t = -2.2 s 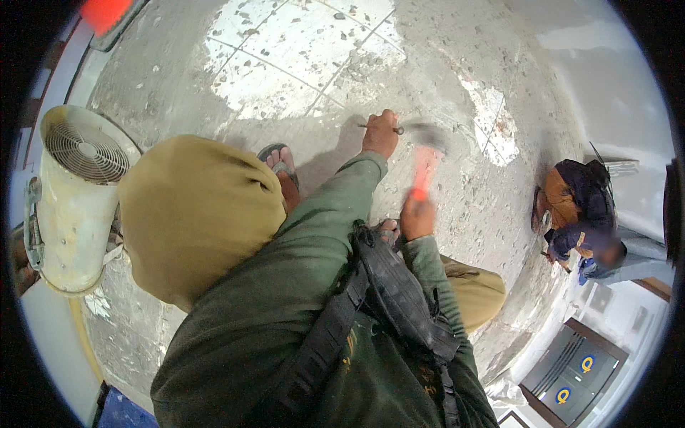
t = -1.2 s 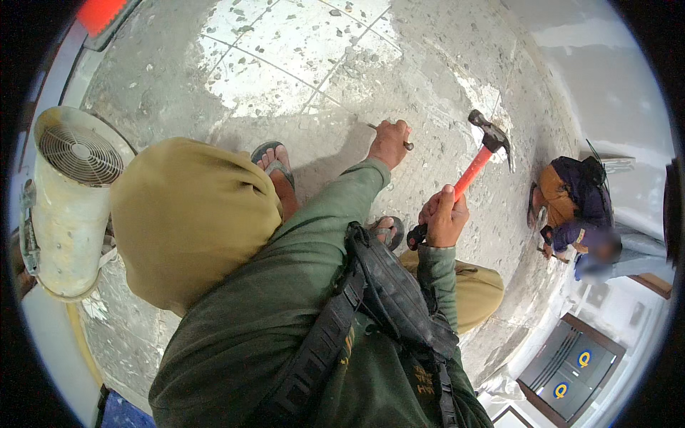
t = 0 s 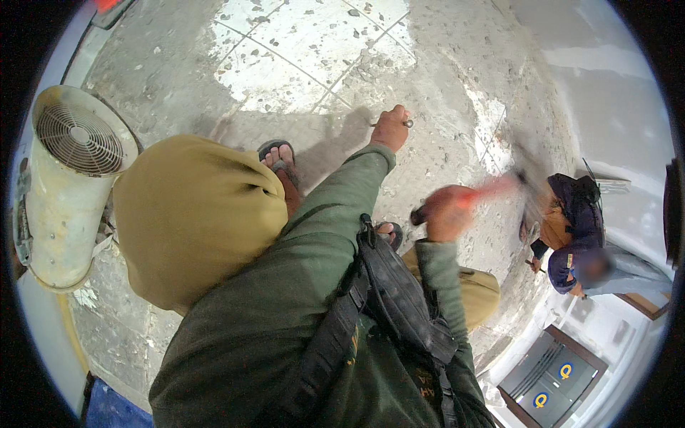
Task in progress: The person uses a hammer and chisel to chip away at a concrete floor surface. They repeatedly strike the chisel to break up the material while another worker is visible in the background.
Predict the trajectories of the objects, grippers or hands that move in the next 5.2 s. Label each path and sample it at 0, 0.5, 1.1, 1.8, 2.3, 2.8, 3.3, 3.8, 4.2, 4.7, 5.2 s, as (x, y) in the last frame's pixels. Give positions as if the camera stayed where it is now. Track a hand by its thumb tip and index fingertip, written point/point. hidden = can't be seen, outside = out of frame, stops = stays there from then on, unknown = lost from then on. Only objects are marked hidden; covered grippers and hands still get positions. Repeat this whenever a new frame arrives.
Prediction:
claw hammer with orange handle: (487, 192) (424, 172) (459, 173) (441, 184) (459, 186) (463, 185) (430, 180) (434, 178) (499, 191) (479, 186) (475, 179)
thin metal chisel: (391, 124) (388, 125) (393, 128) (394, 133) (400, 138) (400, 131) (401, 131) (400, 130) (410, 143) (407, 141) (374, 110)
left hand: (407, 118)/(402, 118) (403, 117)/(399, 117) (409, 121)/(403, 122) (411, 129)/(406, 130) (419, 134)/(412, 135) (417, 125)/(412, 125) (417, 125)/(413, 124) (414, 124)/(409, 125) (427, 144)/(423, 142) (425, 139)/(420, 137) (387, 99)/(382, 98)
right hand: (441, 184)/(438, 192) (414, 187)/(416, 194) (445, 187)/(436, 199) (428, 198)/(422, 211) (448, 198)/(438, 209) (435, 194)/(437, 203) (422, 193)/(422, 196) (425, 189)/(422, 199) (481, 198)/(465, 208) (464, 196)/(452, 204) (460, 192)/(450, 201)

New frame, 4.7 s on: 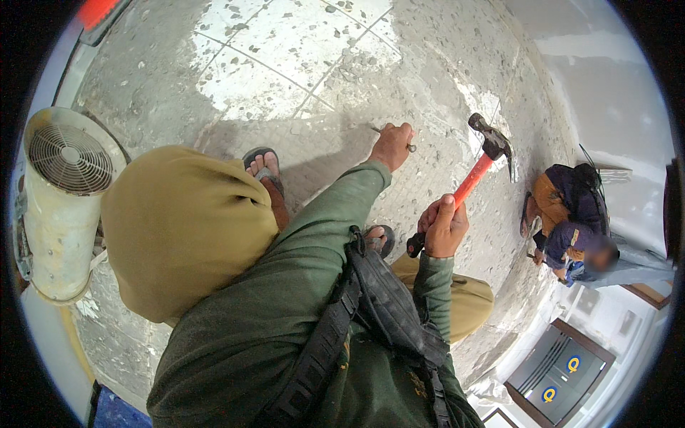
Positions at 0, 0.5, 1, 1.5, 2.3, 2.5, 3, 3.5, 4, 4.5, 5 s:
claw hammer with orange handle: (469, 184) (463, 178) (470, 162) (451, 152) (393, 138) (389, 140) (340, 151) (372, 156) (326, 157) (343, 150) (360, 141)
thin metal chisel: (394, 139) (356, 109) (308, 93) (271, 94) (276, 103) (288, 109) (296, 114) (296, 117) (287, 112) (294, 117) (283, 104)
left hand: (413, 136)/(407, 135) (368, 97)/(364, 96) (313, 86)/(312, 89) (271, 73)/(271, 75) (281, 89)/(283, 86) (297, 97)/(300, 97) (309, 115)/(309, 118) (310, 115)/(311, 116) (298, 111)/(299, 113) (307, 111)/(309, 111) (294, 96)/(298, 97)
right hand: (452, 196)/(440, 205) (447, 192)/(436, 202) (447, 180)/(433, 192) (431, 173)/(416, 184) (383, 169)/(378, 176) (380, 170)/(377, 179) (340, 184)/(352, 183) (346, 179)/(356, 179) (331, 180)/(344, 182) (344, 176)/(356, 179) (355, 174)/(364, 179)

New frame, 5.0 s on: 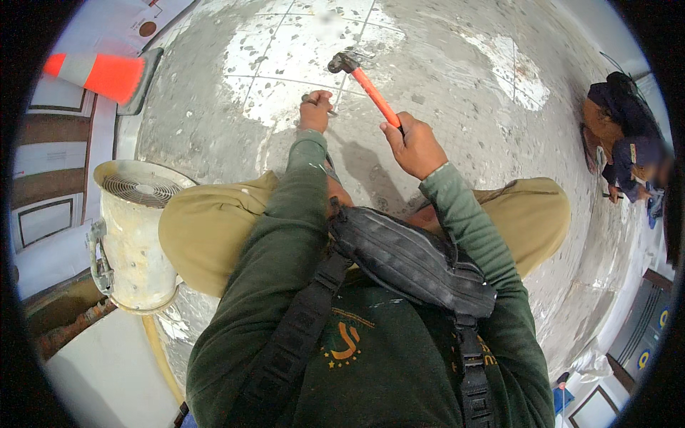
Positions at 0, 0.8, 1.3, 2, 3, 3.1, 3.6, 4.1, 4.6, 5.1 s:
claw hammer with orange handle: (378, 101) (369, 110) (360, 99) (376, 104) (369, 114) (383, 98) (379, 98) (358, 131) (388, 96) (377, 99)
thin metal chisel: (319, 105) (337, 110) (322, 108) (337, 111) (327, 112) (311, 103) (332, 113) (329, 123) (316, 110) (315, 112)
left hand: (325, 96)/(329, 95) (349, 101)/(349, 106) (330, 100)/(331, 102) (346, 103)/(345, 107) (332, 103)/(336, 104) (318, 93)/(321, 91) (341, 103)/(343, 105) (342, 111)/(344, 115) (321, 98)/(327, 101) (322, 102)/(326, 104)
right hand: (384, 127)/(396, 132) (378, 131)/(389, 131) (369, 125)/(382, 126) (370, 124)/(379, 122) (379, 136)/(391, 136) (387, 125)/(400, 129) (385, 125)/(398, 127) (370, 148)/(379, 144) (391, 124)/(402, 127) (382, 127)/(394, 130)

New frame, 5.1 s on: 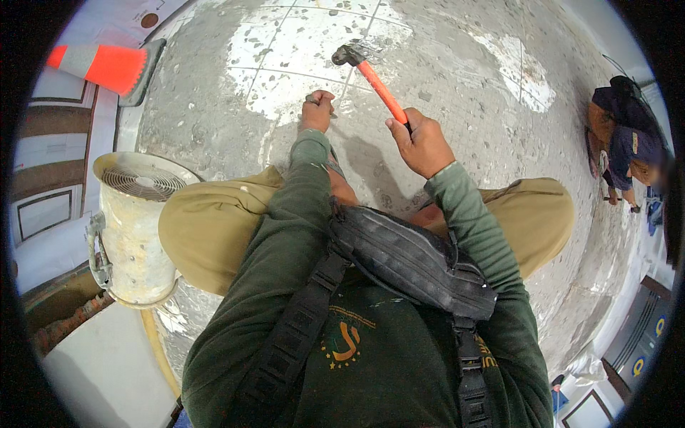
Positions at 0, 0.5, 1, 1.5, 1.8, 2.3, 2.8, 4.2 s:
claw hammer with orange handle: (385, 95) (374, 86) (353, 118) (360, 112) (366, 124) (360, 122) (381, 87) (335, 106)
thin metal chisel: (320, 106) (329, 108) (323, 109) (329, 109) (333, 113) (322, 125) (303, 106) (322, 115)
left hand: (327, 96)/(331, 98) (338, 100)/(340, 103) (335, 96)/(338, 99) (336, 99)/(338, 102) (338, 102)/(339, 105) (332, 107)/(337, 107) (307, 90)/(312, 92) (321, 102)/(324, 104)
right hand: (390, 123)/(402, 127) (367, 118)/(378, 119) (364, 129)/(374, 128) (371, 131)/(382, 131) (368, 137)/(380, 134) (375, 139)/(388, 138) (387, 114)/(399, 118) (348, 127)/(360, 122)

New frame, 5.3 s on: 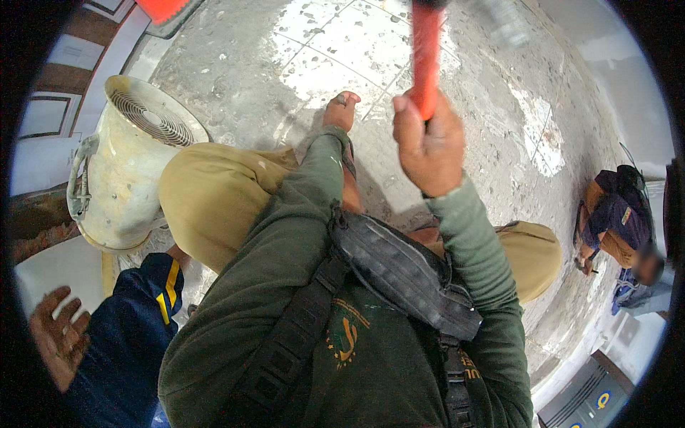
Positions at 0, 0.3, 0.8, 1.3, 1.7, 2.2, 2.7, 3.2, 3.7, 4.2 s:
claw hammer with orange handle: (425, 70) (375, 86) (366, 72) (360, 118) (401, 95) (419, 76) (390, 127) (419, 98) (409, 87) (412, 128)
thin metal chisel: (341, 105) (337, 104) (335, 107) (328, 108) (333, 103) (345, 108) (349, 111) (336, 101) (342, 106) (366, 116)
left hand: (354, 98)/(356, 101) (354, 96)/(356, 101) (347, 98)/(351, 103) (337, 99)/(342, 101) (341, 89)/(346, 93) (360, 100)/(361, 103) (361, 102)/(361, 107) (340, 87)/(344, 91) (355, 99)/(357, 102) (371, 104)/(370, 107)
right hand: (392, 108)/(402, 111) (384, 125)/(396, 128) (369, 116)/(384, 116) (366, 134)/(379, 133) (403, 125)/(417, 130) (403, 120)/(416, 126) (387, 143)/(399, 144) (416, 129)/(425, 132) (403, 128)/(416, 132) (402, 146)/(412, 151)

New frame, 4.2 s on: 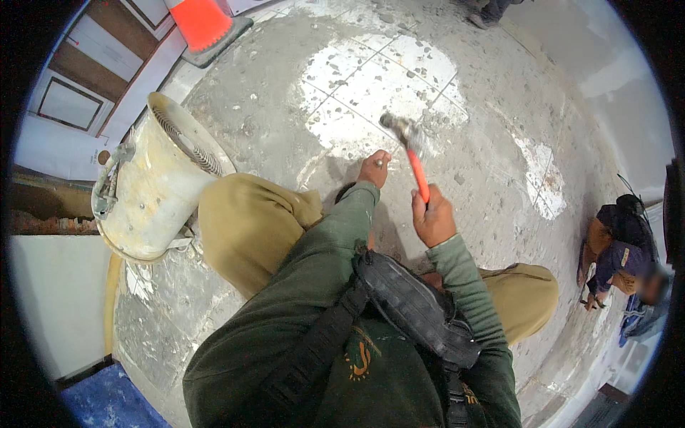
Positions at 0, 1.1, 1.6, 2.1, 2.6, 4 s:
claw hammer with orange handle: (420, 178) (485, 134) (490, 146) (450, 141) (411, 148) (421, 149)
thin metal chisel: (378, 166) (361, 151) (354, 121) (358, 141) (357, 151) (359, 146)
left hand: (383, 155)/(382, 158) (369, 140)/(370, 145) (367, 109)/(364, 113) (364, 132)/(364, 132) (369, 146)/(370, 148) (367, 140)/(370, 142)
right hand: (410, 194)/(419, 198) (472, 145)/(467, 161) (479, 153)/(473, 165) (441, 163)/(439, 177) (410, 174)/(416, 181) (417, 174)/(425, 181)

